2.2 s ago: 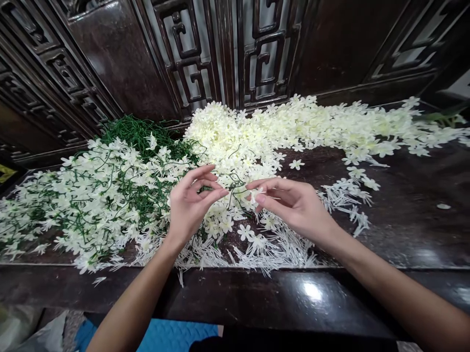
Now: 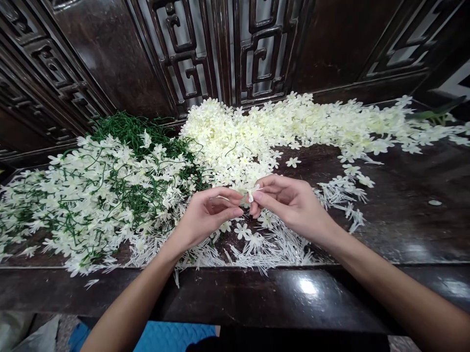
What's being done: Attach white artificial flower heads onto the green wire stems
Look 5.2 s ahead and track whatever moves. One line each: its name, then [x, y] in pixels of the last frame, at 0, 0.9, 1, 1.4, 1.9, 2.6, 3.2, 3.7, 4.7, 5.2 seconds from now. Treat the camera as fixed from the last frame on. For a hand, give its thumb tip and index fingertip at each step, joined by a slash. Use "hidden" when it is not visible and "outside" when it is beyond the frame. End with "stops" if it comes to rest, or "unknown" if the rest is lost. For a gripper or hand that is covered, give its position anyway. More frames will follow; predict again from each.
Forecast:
white flower head: [252, 195] [248, 199] [248, 200] [248, 200] [249, 200] [245, 204] [249, 200] [250, 200] [249, 205] [250, 209]
left hand: [244, 214]/[248, 204] [240, 204]/[245, 201] [241, 205]/[246, 203] [242, 206]/[247, 201] [243, 207]/[248, 203] [240, 210]/[246, 209] [240, 202]/[246, 194] [244, 206]/[245, 204] [242, 206]/[245, 211] [242, 208]/[244, 215]
right hand: [250, 200]/[251, 197] [246, 207]/[248, 209] [247, 207]/[247, 210] [248, 205]/[250, 210] [250, 205]/[250, 212] [247, 214]/[243, 211] [249, 205]/[251, 206] [250, 202]/[249, 207] [253, 205]/[248, 208] [255, 209]/[248, 214]

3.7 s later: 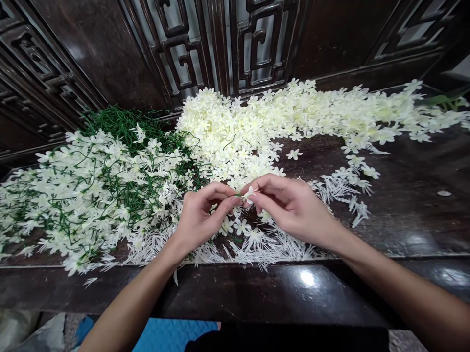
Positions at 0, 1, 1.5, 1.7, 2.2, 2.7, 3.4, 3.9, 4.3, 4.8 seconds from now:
green wire stem: [239, 196] [239, 201] [239, 203] [239, 202] [239, 203] [229, 194] [235, 196] [221, 184] [214, 194] [214, 200]
white flower head: [248, 196] [248, 201] [248, 205] [247, 205] [246, 205] [236, 194] [242, 197] hidden hidden hidden
white flower head: hidden hidden hidden hidden hidden hidden hidden [234, 213] [238, 194] [238, 196]
left hand: [242, 201]/[243, 199] [240, 202]/[243, 206] [239, 204]/[243, 211] [240, 204]/[243, 212] [240, 206]/[243, 211] [227, 190]/[235, 196] [243, 205]/[245, 191] [233, 192]/[226, 195] [233, 196]/[225, 200] [244, 208]/[235, 207]
right hand: [248, 198]/[248, 202] [251, 200]/[246, 203] [254, 205]/[246, 209] [254, 204]/[245, 209] [249, 206]/[245, 210] [242, 206]/[243, 203] [245, 204]/[246, 199] [247, 222]/[232, 225] [250, 207]/[235, 202] [251, 201]/[247, 198]

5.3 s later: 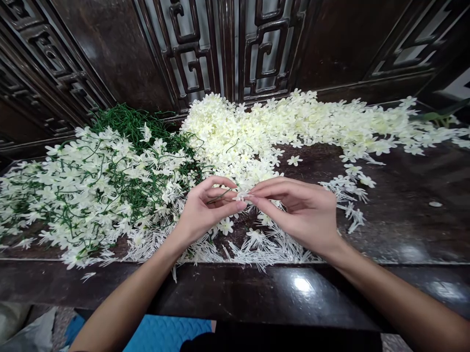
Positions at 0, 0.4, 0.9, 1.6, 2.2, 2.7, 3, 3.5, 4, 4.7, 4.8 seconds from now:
green wire stem: [225, 194] [221, 198] hidden hidden hidden [218, 176] [230, 208] [229, 185] [239, 191] [240, 196] [240, 196]
white flower head: [242, 195] [243, 193] [243, 196] [242, 195] [245, 200] [248, 208] [244, 209] [248, 200] [251, 194] [247, 199] [246, 200]
left hand: [245, 208]/[240, 192] [238, 199]/[245, 192] [241, 201]/[246, 194] [241, 200]/[245, 192] [241, 199]/[244, 192] [220, 177]/[221, 171] [227, 182]/[231, 177] [227, 188]/[231, 181] [236, 197]/[247, 193] [242, 201]/[246, 199] [243, 202]/[246, 201]
right hand: [255, 201]/[250, 200] [256, 201]/[251, 201] [255, 202]/[245, 204] [252, 203]/[244, 202] [246, 207]/[242, 205] [247, 210]/[253, 217] [244, 215]/[246, 218] [247, 206]/[247, 206] [250, 199]/[246, 194] [247, 202]/[241, 202] [247, 203]/[241, 204]

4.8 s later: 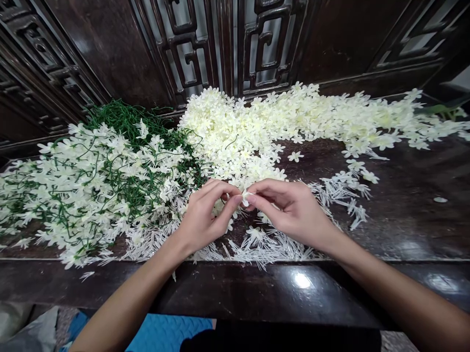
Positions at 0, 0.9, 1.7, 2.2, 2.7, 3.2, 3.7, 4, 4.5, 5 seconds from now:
green wire stem: [239, 194] [240, 191] [241, 196] [242, 200] [242, 203] [241, 187] [169, 158] hidden hidden hidden
white flower head: [246, 198] [251, 195] [250, 197] [249, 202] [248, 204] [255, 187] [173, 158] hidden hidden hidden
left hand: [243, 200]/[245, 199] [238, 195]/[243, 193] [235, 198]/[243, 198] [239, 200]/[244, 206] [238, 202]/[245, 207] [235, 194]/[243, 184] [161, 157]/[158, 140] [174, 159]/[164, 131] [197, 188]/[211, 168] [214, 181]/[212, 161]
right hand: [246, 201]/[240, 202] [253, 197]/[244, 196] [250, 200]/[243, 203] [253, 203]/[238, 206] [251, 205]/[244, 212] [249, 196]/[249, 192] [277, 161]/[270, 164] [265, 170]/[260, 174] [243, 212]/[241, 191] [258, 186]/[250, 178]

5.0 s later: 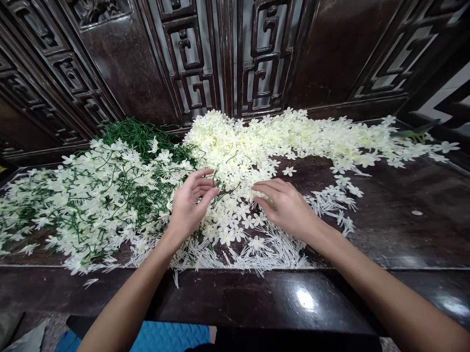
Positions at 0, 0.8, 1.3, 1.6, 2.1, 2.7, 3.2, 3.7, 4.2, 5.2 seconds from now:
green wire stem: [217, 181] [217, 195] hidden hidden hidden hidden hidden hidden hidden hidden
white flower head: [251, 196] [253, 189] [245, 205] [235, 195] [230, 195] [233, 198] [236, 199] [240, 204] stops
left hand: [217, 192]/[216, 175] [230, 201]/[232, 187] [244, 213]/[250, 208] [230, 198]/[234, 195] [227, 197]/[227, 191] [233, 200]/[232, 196] [236, 202]/[236, 198] [240, 206]/[240, 202] [240, 209]/[243, 204] [242, 211]/[244, 203]
right hand: [257, 198]/[249, 190] [258, 193]/[255, 182] [246, 213]/[244, 196] [250, 202]/[247, 199] [252, 226]/[242, 229] [247, 210]/[248, 215] [248, 206]/[247, 211] [247, 212]/[245, 216] [250, 211]/[246, 215] [250, 210]/[240, 213]

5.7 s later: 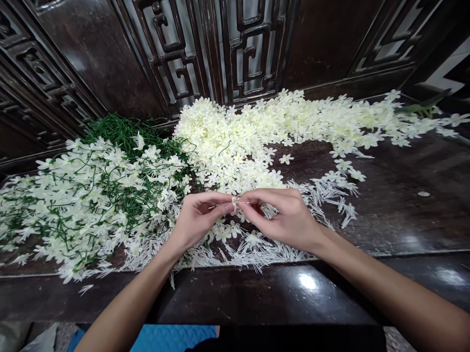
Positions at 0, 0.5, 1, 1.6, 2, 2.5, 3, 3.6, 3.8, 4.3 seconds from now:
green wire stem: hidden hidden hidden hidden [217, 200] hidden hidden [223, 201] [227, 201] [234, 197]
white flower head: [234, 203] [235, 206] [235, 201] [237, 208] [238, 200] [240, 206] [241, 207] [234, 201] [238, 200] [250, 187]
left hand: [236, 207]/[242, 201] [236, 209]/[242, 203] [234, 207]/[240, 194] [237, 211]/[243, 203] [239, 210]/[240, 188] [240, 213]/[244, 205] [242, 214]/[245, 205] [232, 202]/[236, 197] [234, 205]/[238, 202] [230, 205]/[235, 192]
right hand: [243, 207]/[231, 212] [241, 210]/[232, 215] [244, 206]/[236, 210] [242, 208]/[235, 212] [240, 205]/[238, 206] [236, 213]/[233, 210] [236, 218]/[235, 214] [237, 210]/[234, 198] [234, 218]/[228, 189] [242, 193]/[244, 193]

